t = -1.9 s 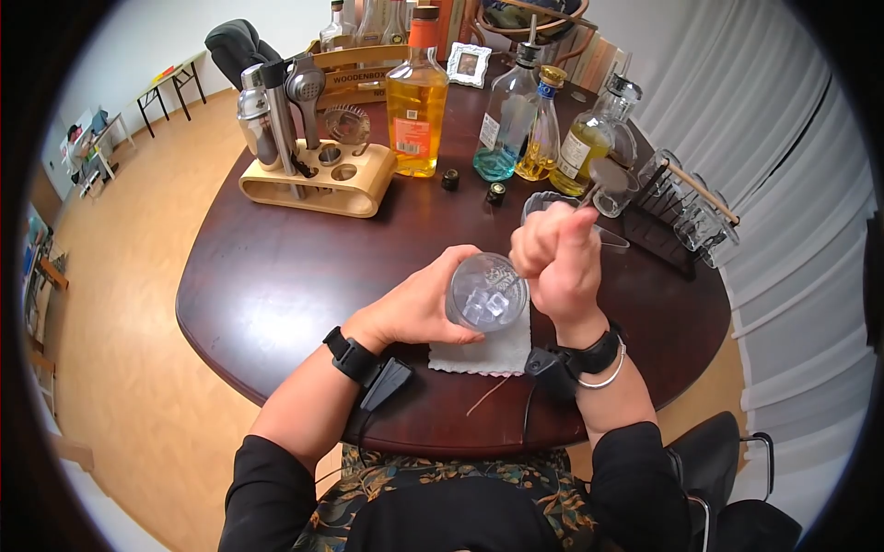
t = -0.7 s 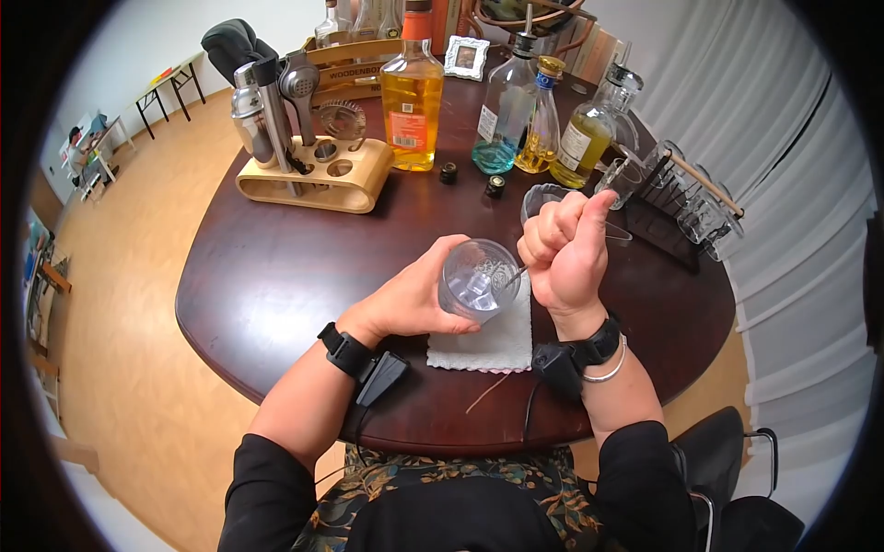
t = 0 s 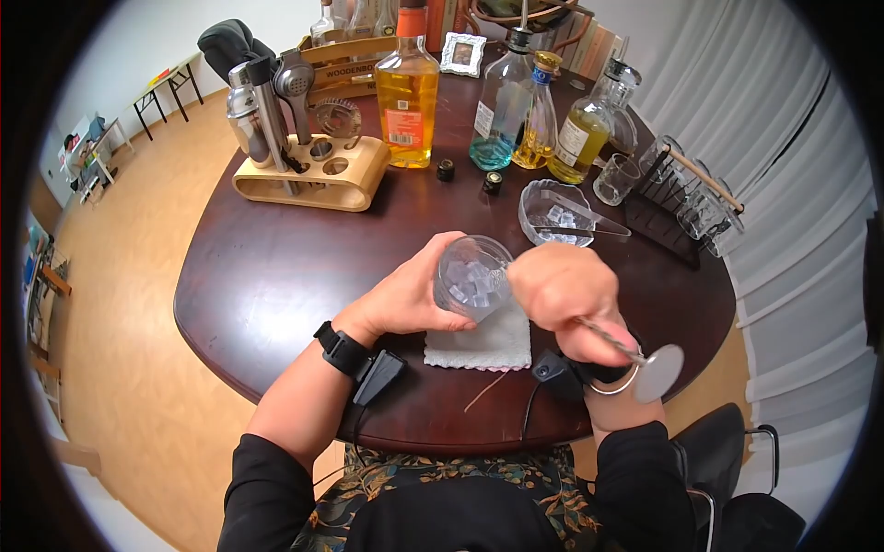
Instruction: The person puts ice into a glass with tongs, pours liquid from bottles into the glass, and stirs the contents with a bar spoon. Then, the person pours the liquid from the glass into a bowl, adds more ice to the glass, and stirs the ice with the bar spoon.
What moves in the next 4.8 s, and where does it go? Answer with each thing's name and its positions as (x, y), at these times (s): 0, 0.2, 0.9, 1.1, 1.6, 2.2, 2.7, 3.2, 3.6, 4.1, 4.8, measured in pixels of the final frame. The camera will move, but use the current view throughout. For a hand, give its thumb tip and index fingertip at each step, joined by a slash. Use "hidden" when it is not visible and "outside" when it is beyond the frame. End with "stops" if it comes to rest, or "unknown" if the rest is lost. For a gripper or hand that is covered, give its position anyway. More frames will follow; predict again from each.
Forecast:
twisted metal bar spoon: (559, 306) (569, 269) (560, 235) (585, 256) (535, 244) (579, 288) (536, 220) (565, 217) (518, 251) (556, 215) (533, 228)
right hand: (596, 370)/(559, 323) (622, 279)/(556, 290) (613, 219)/(555, 259) (671, 248)/(584, 280) (575, 196)/(541, 257) (618, 332)/(561, 305) (525, 208)/(519, 226) (554, 206)/(547, 209) (494, 265)/(491, 249) (557, 187)/(543, 208) (519, 214)/(517, 233)

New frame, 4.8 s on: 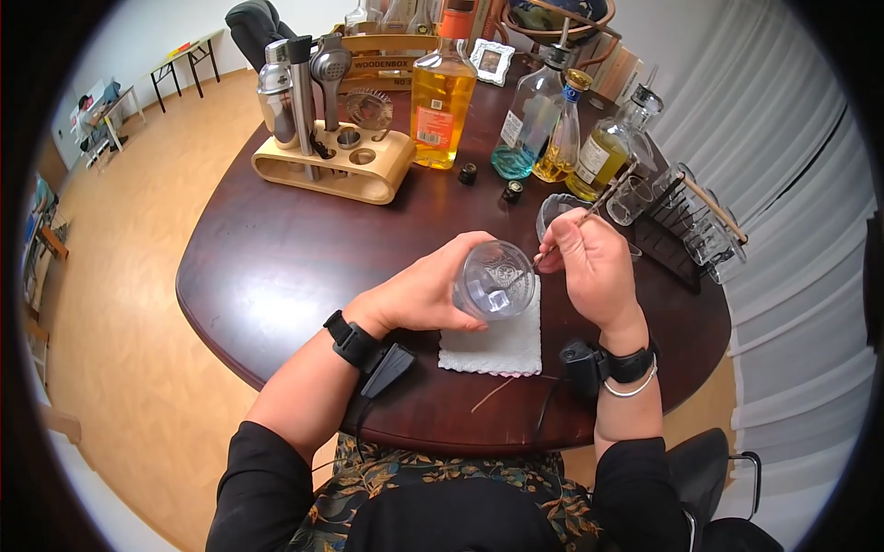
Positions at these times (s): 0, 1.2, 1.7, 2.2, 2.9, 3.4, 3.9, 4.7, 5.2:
clear textured glass with ice: (495, 280) (488, 266) (485, 261) (483, 270) (485, 282) (487, 271) (479, 263) stops
twisted metal bar spoon: (564, 239) (565, 229) (574, 227) (558, 264) (563, 324) (561, 228) (596, 231) (559, 229) (584, 233)
left hand: (480, 329)/(492, 239) (479, 316)/(480, 224) (479, 314)/(477, 223) (469, 318)/(480, 229) (470, 331)/(495, 242) (472, 316)/(481, 226) stops
right hand: (554, 224)/(547, 242) (557, 217)/(544, 234) (593, 202)/(568, 215) (530, 268)/(531, 259) (536, 321)/(531, 306) (559, 210)/(542, 229) (603, 216)/(584, 221) (557, 210)/(538, 228) (596, 211)/(568, 222)

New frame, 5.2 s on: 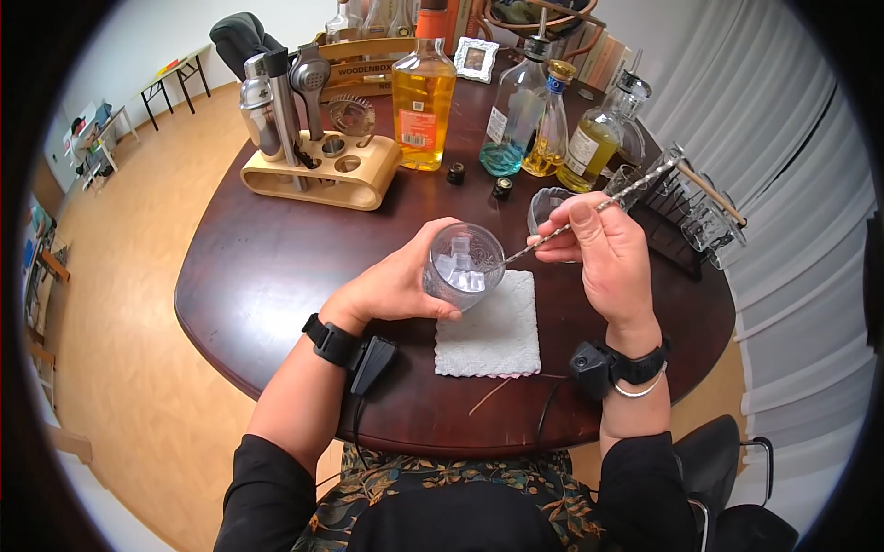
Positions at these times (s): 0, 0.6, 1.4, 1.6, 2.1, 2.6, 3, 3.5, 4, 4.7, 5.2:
clear textured glass with ice: (462, 266) (458, 266) (476, 282) (472, 279) (470, 267) (466, 262) stops
twisted metal bar spoon: (569, 226) (537, 274) (579, 239) (550, 299) (550, 217) (579, 228) (537, 229) (558, 212) (513, 278) (556, 214) (573, 251)
right hand: (580, 203)/(552, 216) (502, 273)/(503, 266) (547, 238)/(548, 238) (509, 284)/(509, 274) (533, 210)/(522, 222) (553, 230)/(546, 227) (506, 241)/(508, 234) (544, 204)/(542, 207) (498, 289)/(493, 273) (540, 208)/(544, 209) (542, 255)/(549, 245)

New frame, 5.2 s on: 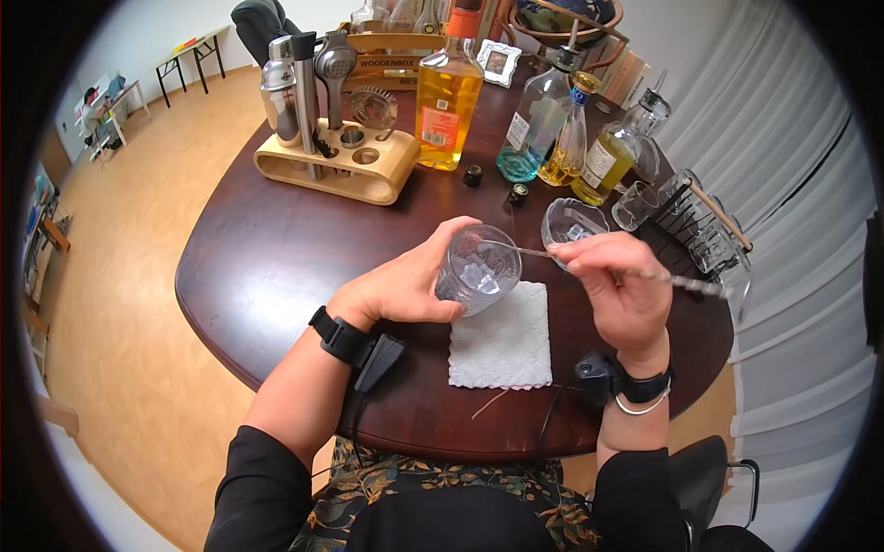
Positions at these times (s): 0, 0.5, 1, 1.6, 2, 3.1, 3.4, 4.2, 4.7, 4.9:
twisted metal bar spoon: (597, 265) (568, 228) (598, 236) (560, 223) (581, 232) (598, 232) (568, 273) (585, 226) (534, 242) (559, 224)
right hand: (566, 266)/(575, 257) (551, 226)/(557, 223) (577, 234)/(593, 225) (545, 219)/(549, 220) (560, 233)/(574, 226) (599, 220)/(605, 217) (528, 274)/(532, 264) (568, 224)/(570, 223) (509, 266)/(515, 255) (543, 228)/(545, 229)

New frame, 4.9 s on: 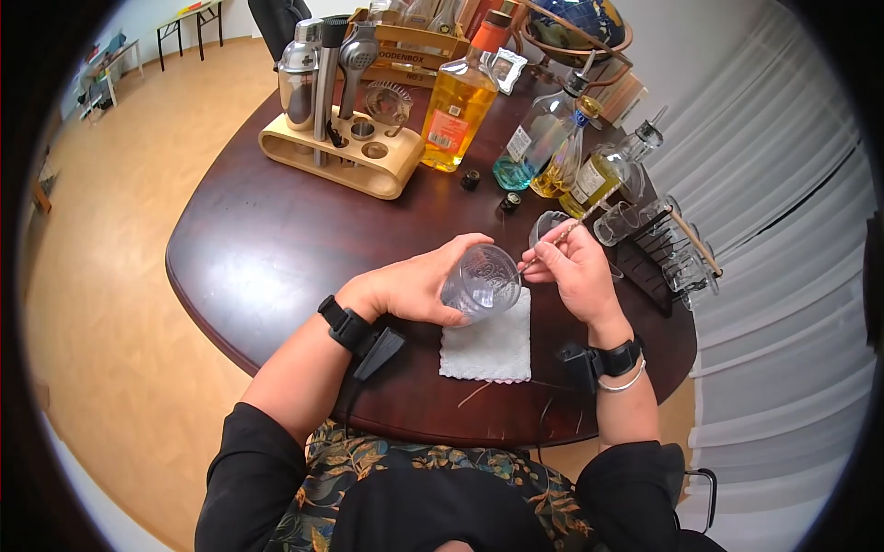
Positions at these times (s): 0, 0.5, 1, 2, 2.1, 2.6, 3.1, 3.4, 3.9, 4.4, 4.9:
twisted metal bar spoon: (555, 240) (581, 264) (568, 307) (565, 301) (537, 298) (570, 273) (585, 297) (552, 263) (575, 259) (592, 276) (549, 270)
right hand: (541, 242)/(542, 243) (574, 256)/(571, 256) (540, 306)/(539, 296) (530, 294)/(537, 287) (516, 297)/(521, 288) (563, 264)/(561, 267) (563, 296)/(571, 290) (527, 275)/(527, 268) (561, 253)/(557, 256) (579, 272)/(576, 270) (535, 274)/(534, 274)

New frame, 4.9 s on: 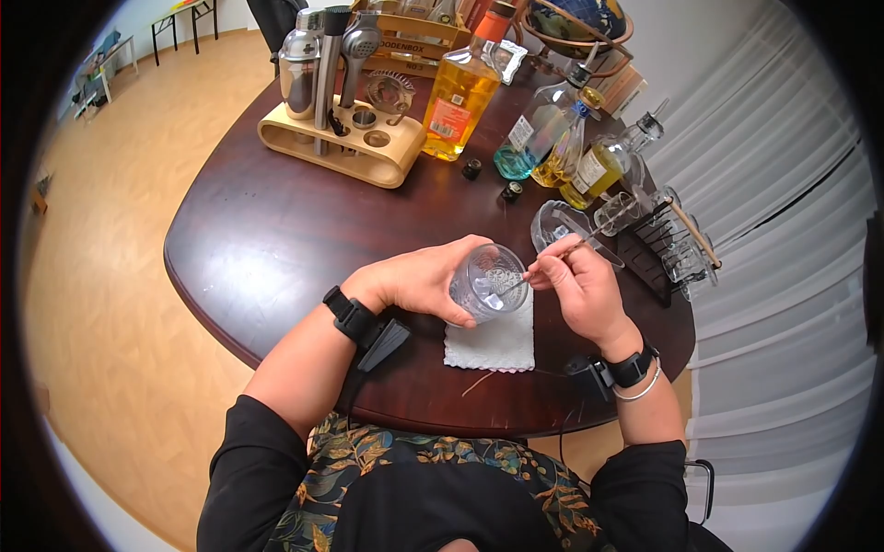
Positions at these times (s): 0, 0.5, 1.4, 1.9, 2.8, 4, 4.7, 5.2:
twisted metal bar spoon: (555, 258) (584, 269) (577, 253) (599, 305) (602, 264) (613, 281) (582, 254) (590, 280)
right hand: (541, 262)/(540, 263) (587, 258)/(579, 260) (561, 256)/(554, 264) (572, 297)/(575, 285) (595, 259)/(586, 259) (590, 284)/(588, 273) (574, 251)/(563, 256) (564, 284)/(562, 278)

